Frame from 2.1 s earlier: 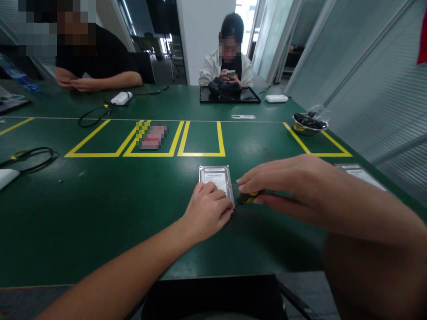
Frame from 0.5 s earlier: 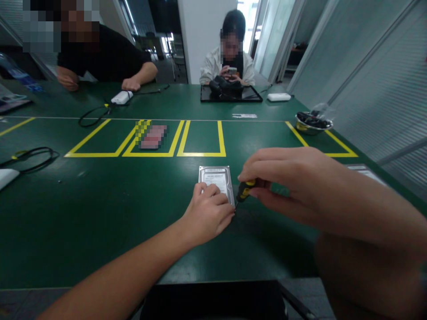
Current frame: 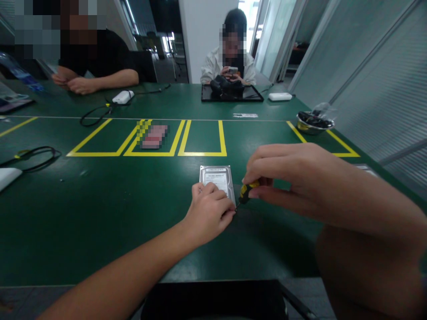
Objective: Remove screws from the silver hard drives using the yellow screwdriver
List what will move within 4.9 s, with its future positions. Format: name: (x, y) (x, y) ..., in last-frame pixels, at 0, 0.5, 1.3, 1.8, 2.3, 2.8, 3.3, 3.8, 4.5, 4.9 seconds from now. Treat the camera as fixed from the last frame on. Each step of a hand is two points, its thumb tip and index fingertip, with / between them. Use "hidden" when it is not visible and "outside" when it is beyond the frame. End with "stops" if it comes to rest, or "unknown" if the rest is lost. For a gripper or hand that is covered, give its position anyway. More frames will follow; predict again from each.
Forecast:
left hand: (233, 210)/(231, 211) (232, 208)/(233, 201) stops
right hand: (256, 187)/(253, 193) (255, 193)/(250, 198) (263, 185)/(247, 194) (256, 187)/(251, 197) (261, 187)/(242, 193) (252, 193)/(243, 196) (256, 195)/(246, 197) (253, 196)/(243, 196) (253, 195)/(247, 202) (259, 193)/(238, 201)

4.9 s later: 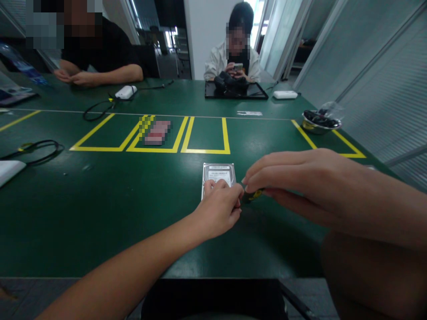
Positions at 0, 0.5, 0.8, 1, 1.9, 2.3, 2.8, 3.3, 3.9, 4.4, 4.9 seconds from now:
right hand: (269, 192)/(247, 200) (267, 193)/(248, 203) (264, 193)/(248, 200) (263, 194)/(250, 200) (257, 190)/(259, 197) (261, 193)/(247, 198) (258, 192)/(251, 194) (258, 190)/(252, 193) (258, 190)/(250, 194) stops

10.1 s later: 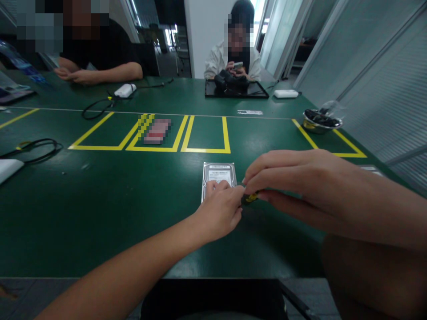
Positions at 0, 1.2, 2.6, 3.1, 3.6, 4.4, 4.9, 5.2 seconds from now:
yellow and black screwdriver: (250, 198) (249, 200) (247, 196) (248, 195) (248, 194) (251, 190) stops
right hand: (262, 196)/(247, 202) (262, 197)/(245, 205) (259, 192)/(247, 199) (260, 194)/(246, 197) (259, 192)/(247, 195) (256, 192)/(260, 192) (250, 198)/(266, 196) (249, 197)/(265, 196)

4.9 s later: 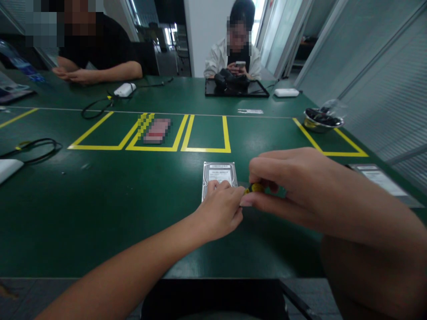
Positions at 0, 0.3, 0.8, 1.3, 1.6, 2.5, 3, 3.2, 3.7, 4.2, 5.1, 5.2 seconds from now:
yellow and black screwdriver: (252, 189) (252, 188) (252, 188) (253, 185) (251, 186) (263, 181) (273, 167) (271, 164) (264, 159) (264, 175) (260, 173) (259, 174)
left hand: (239, 208)/(242, 200) (239, 208)/(242, 201) (239, 208)/(242, 202) (239, 207)/(243, 203) (240, 207)/(240, 206) (238, 209)/(243, 203) (244, 212)/(240, 212) (242, 218)/(239, 217) (245, 231)/(237, 234) (246, 234)/(234, 238) (247, 233)/(237, 237) (248, 233)/(237, 237)
right hand: (248, 197)/(265, 195) (247, 196)/(264, 195) (248, 196)/(264, 194) (249, 190)/(262, 190) (252, 190)/(257, 189) (257, 190)/(273, 185) (267, 174)/(284, 170) (265, 170)/(283, 167) (262, 163)/(277, 165) (265, 180)/(273, 177) (260, 183)/(258, 174) (258, 184)/(256, 176)

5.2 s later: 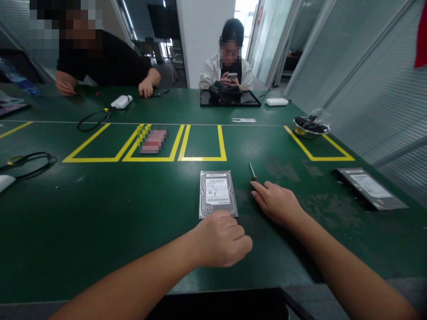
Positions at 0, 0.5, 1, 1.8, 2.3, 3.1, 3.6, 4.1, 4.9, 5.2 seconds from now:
silver hard drive: (217, 194) (217, 194) (220, 193) (214, 195) (180, 198) (40, 229) (28, 205) (33, 196) (40, 192) hidden
yellow and black screwdriver: (256, 181) (258, 183) (263, 184) (263, 186) (262, 188) (259, 188) (260, 187) (262, 180) stops
left hand: (247, 242)/(237, 246) (246, 222)/(239, 221) (240, 199)/(225, 157) (234, 197)/(230, 160) (196, 204)/(185, 164) (55, 226)/(16, 204) (49, 199)/(10, 181) (49, 186)/(18, 177) (58, 183)/(22, 172) unknown
right hand: (255, 192)/(253, 184) (255, 193)/(253, 182) (256, 194)/(255, 176) (257, 196)/(255, 179) (256, 198)/(255, 179) (256, 199)/(254, 180) (255, 199)/(254, 178) (242, 201)/(243, 183) (175, 266)/(179, 261) (181, 264)/(188, 261)

